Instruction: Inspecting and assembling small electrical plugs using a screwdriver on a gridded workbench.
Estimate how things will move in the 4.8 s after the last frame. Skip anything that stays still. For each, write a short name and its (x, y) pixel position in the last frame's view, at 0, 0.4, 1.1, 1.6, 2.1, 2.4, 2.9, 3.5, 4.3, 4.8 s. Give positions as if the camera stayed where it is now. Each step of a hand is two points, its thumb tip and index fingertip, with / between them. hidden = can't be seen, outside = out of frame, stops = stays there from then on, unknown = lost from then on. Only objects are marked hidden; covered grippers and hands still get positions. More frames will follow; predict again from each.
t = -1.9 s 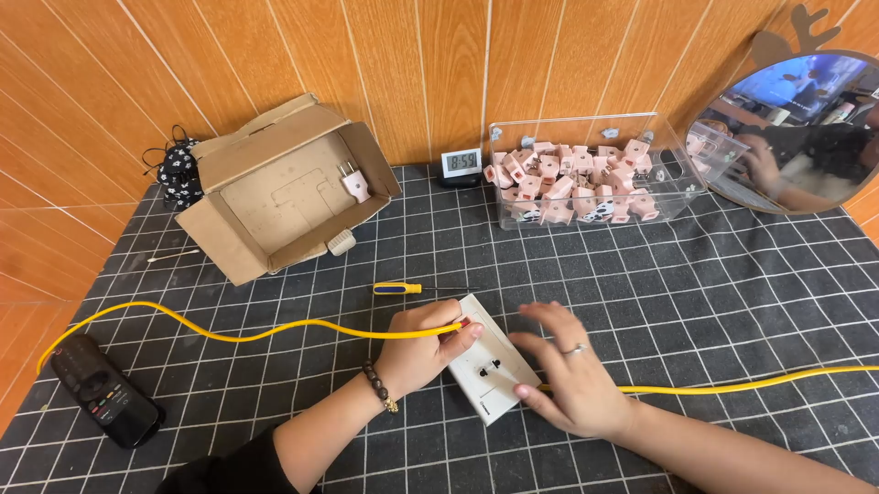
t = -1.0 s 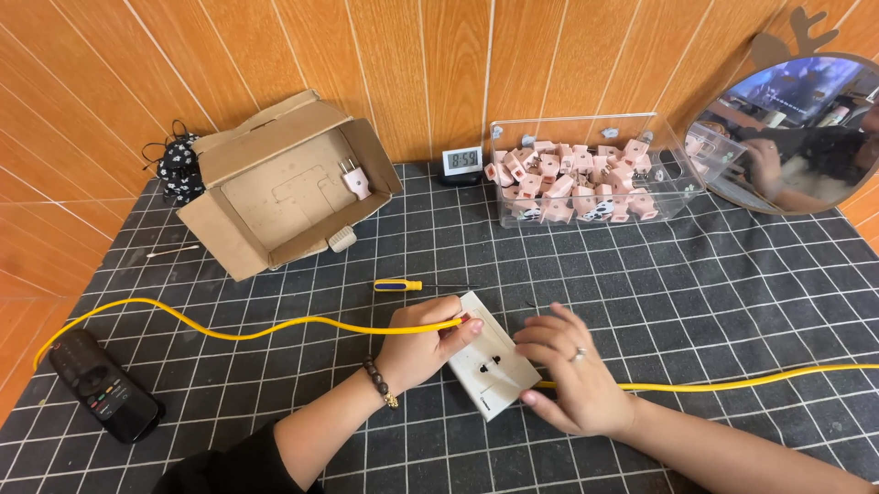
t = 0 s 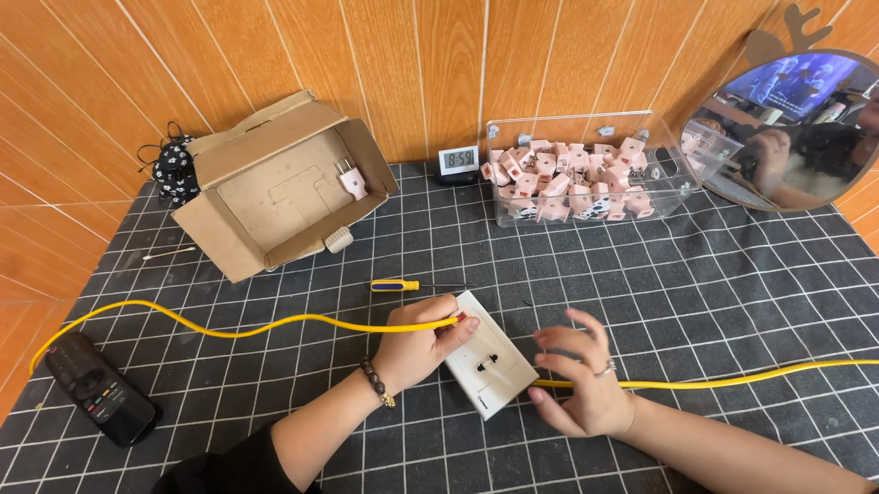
right hand: (537, 388)/(541, 362) (520, 369)/(523, 341) (545, 372)/(554, 356) (529, 384)/(525, 369) (522, 389)/(514, 378) (538, 391)/(539, 369) (542, 390)/(543, 364) (517, 401)/(516, 387) (520, 419)/(511, 396) (524, 403)/(521, 378)

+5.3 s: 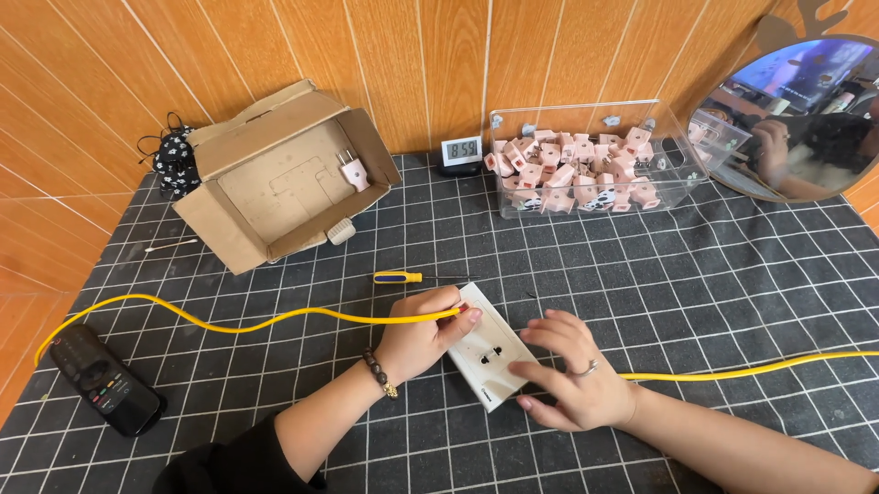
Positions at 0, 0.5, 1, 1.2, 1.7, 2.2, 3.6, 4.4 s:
yellow cable: (255, 327) (253, 329) (249, 313) (256, 340) (266, 345) stops
pink plug body: (461, 309) (461, 309) (468, 317) (479, 331) (496, 345) stops
left hand: (477, 312)/(449, 323) (476, 312)/(447, 323) (461, 304)/(459, 318) (490, 326)/(456, 342) (513, 348)/(478, 354) (510, 353)/(469, 355) stops
right hand: (521, 402)/(517, 366) (515, 401)/(502, 375) (500, 403)/(496, 372) (500, 405)/(498, 374) (513, 419)/(503, 399) (531, 376)/(522, 358) (537, 371)/(522, 342) (537, 365)/(519, 342)

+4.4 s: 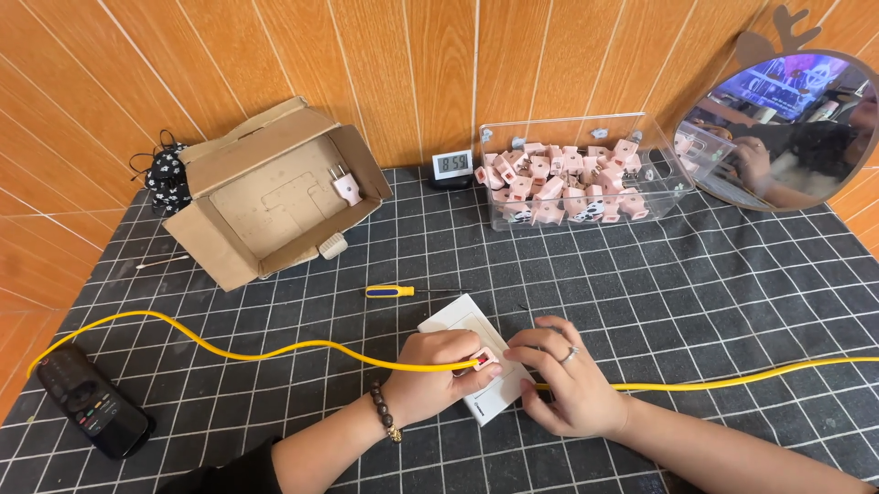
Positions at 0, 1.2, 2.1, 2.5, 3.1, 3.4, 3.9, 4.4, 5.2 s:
right hand: (528, 379)/(509, 356) (541, 372)/(527, 350) (547, 378)/(529, 351) (529, 386)/(513, 353) (534, 364)/(526, 334) (533, 369)/(498, 348) (536, 367)/(502, 356) (539, 366)/(503, 346) (535, 361)/(509, 325)

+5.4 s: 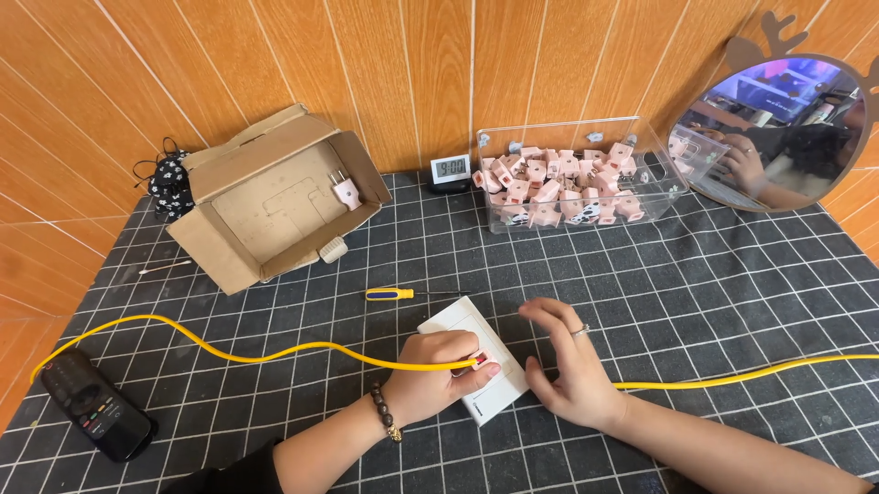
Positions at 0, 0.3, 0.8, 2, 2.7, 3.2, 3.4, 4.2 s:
white power strip: (474, 355) (474, 355) (474, 355) (474, 355) (474, 355) (473, 356) (475, 358) (584, 328)
yellow cable: (254, 360) (254, 359) (255, 361) (252, 360) (253, 361) (247, 364) (201, 341) (209, 363)
pink plug body: (479, 360) (481, 359) (483, 359) (480, 359) (480, 359) (478, 358) (418, 307) (457, 337)
left hand: (496, 368)/(457, 369) (496, 366)/(460, 369) (496, 366)/(464, 368) (496, 367)/(466, 368) (496, 368)/(462, 369) (492, 365)/(456, 368) (393, 301)/(438, 316) (435, 337)/(444, 341)
right hand: (535, 355)/(522, 312) (529, 354)/(512, 338) (529, 365)/(522, 339) (519, 379)/(507, 359) (520, 371)/(520, 322) (491, 394)/(489, 340) (495, 397)/(491, 340) (631, 334)/(614, 310)

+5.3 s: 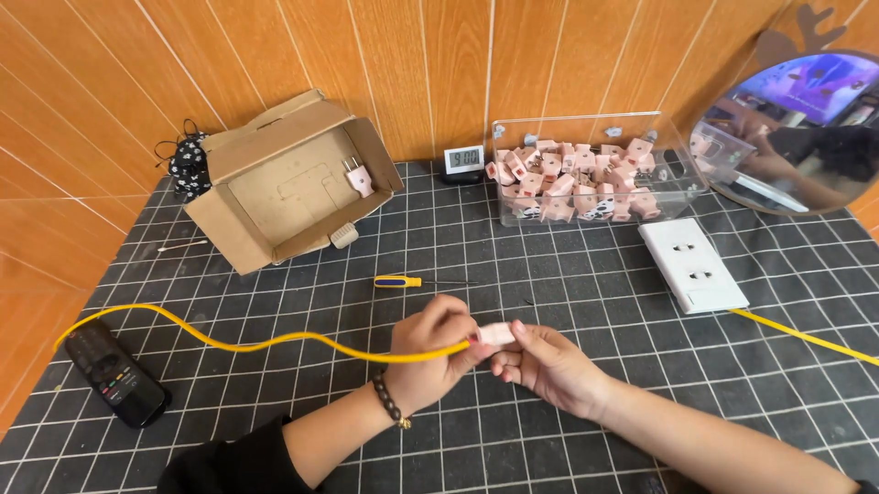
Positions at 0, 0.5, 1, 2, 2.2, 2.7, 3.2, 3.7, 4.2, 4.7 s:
yellow cable: (261, 344) (281, 336) (293, 318) (281, 351) (279, 345) (281, 341) (274, 339) (278, 334) (280, 321) (283, 323)
pink plug body: (496, 333) (517, 320) (532, 292) (519, 348) (511, 345) (516, 335) (558, 271) stops
pink plug cover: hidden hidden hidden (503, 325) (458, 277) (449, 300) stops
yellow and blue screwdriver: (409, 281) (409, 281) (409, 281) (409, 281) (409, 281) (409, 281) (409, 281) (409, 281) (421, 254) (441, 284)
metal plug prong: hidden hidden hidden hidden (518, 314) (520, 305) (502, 287) (526, 295) (528, 290) (528, 298)
metal plug prong: hidden hidden hidden hidden (506, 314) (509, 304) (497, 289) (511, 301) (514, 283) (516, 291)
left hand: (488, 347)/(472, 335) (502, 343)/(487, 319) (488, 334)/(496, 302) (508, 374)/(513, 324) (461, 312)/(461, 275) (498, 355)/(485, 380) (484, 335)/(493, 350) (490, 347)/(486, 343) (404, 259)/(419, 246) (444, 305)/(466, 289)
right hand: (513, 325)/(480, 340) (530, 321)/(506, 309) (545, 296)/(519, 280) (517, 343)/(490, 338) (517, 327)/(488, 318) (519, 318)/(491, 307) (543, 284)/(546, 254) (520, 306)/(507, 306) (536, 292)/(530, 284) (536, 293)/(527, 286)

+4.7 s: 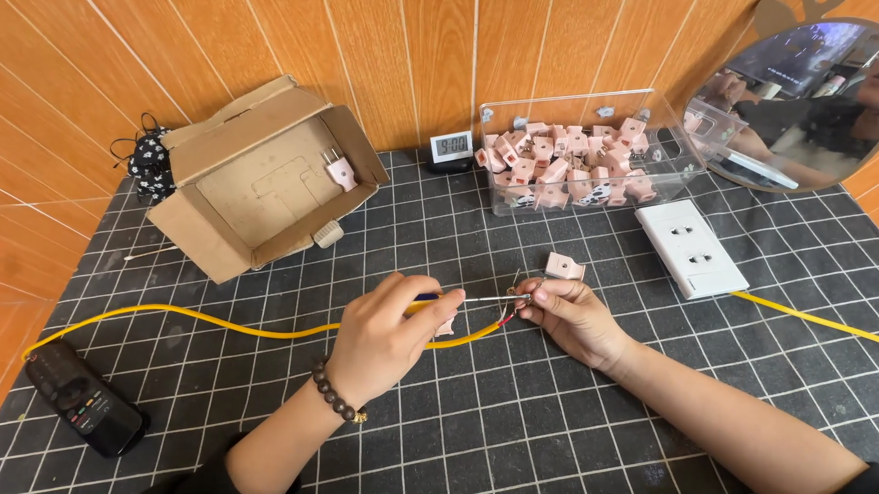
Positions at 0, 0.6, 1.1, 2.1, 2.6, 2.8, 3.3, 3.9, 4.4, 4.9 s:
yellow and blue screwdriver: (437, 298) (459, 311) (451, 307) (456, 346) (464, 361) (466, 356) (456, 309) (456, 305) (463, 306) (452, 313)
metal plug prong: (526, 295) (523, 297) (523, 296) (528, 292) (495, 283) stops
metal plug prong: (514, 288) (512, 296) (514, 292) (498, 290) (515, 306) (522, 306) (520, 306) (519, 306) (522, 302) (520, 298)
left hand: (440, 311)/(464, 295) (444, 309)/(448, 309) (439, 311)/(458, 288) (463, 345)/(456, 338) (478, 363)/(472, 348) (488, 367)/(474, 339) (444, 317)/(448, 304) (449, 316)/(457, 292) (438, 314)/(458, 297) (437, 299)/(442, 297)
right hand: (535, 290)/(525, 283) (527, 295)/(521, 288) (522, 296)/(518, 289) (528, 292)/(530, 288) (527, 307)/(512, 296) (527, 303)/(515, 303) (529, 291)/(518, 290) (524, 297)/(518, 297) (524, 293)/(519, 292) (524, 290)/(519, 288)

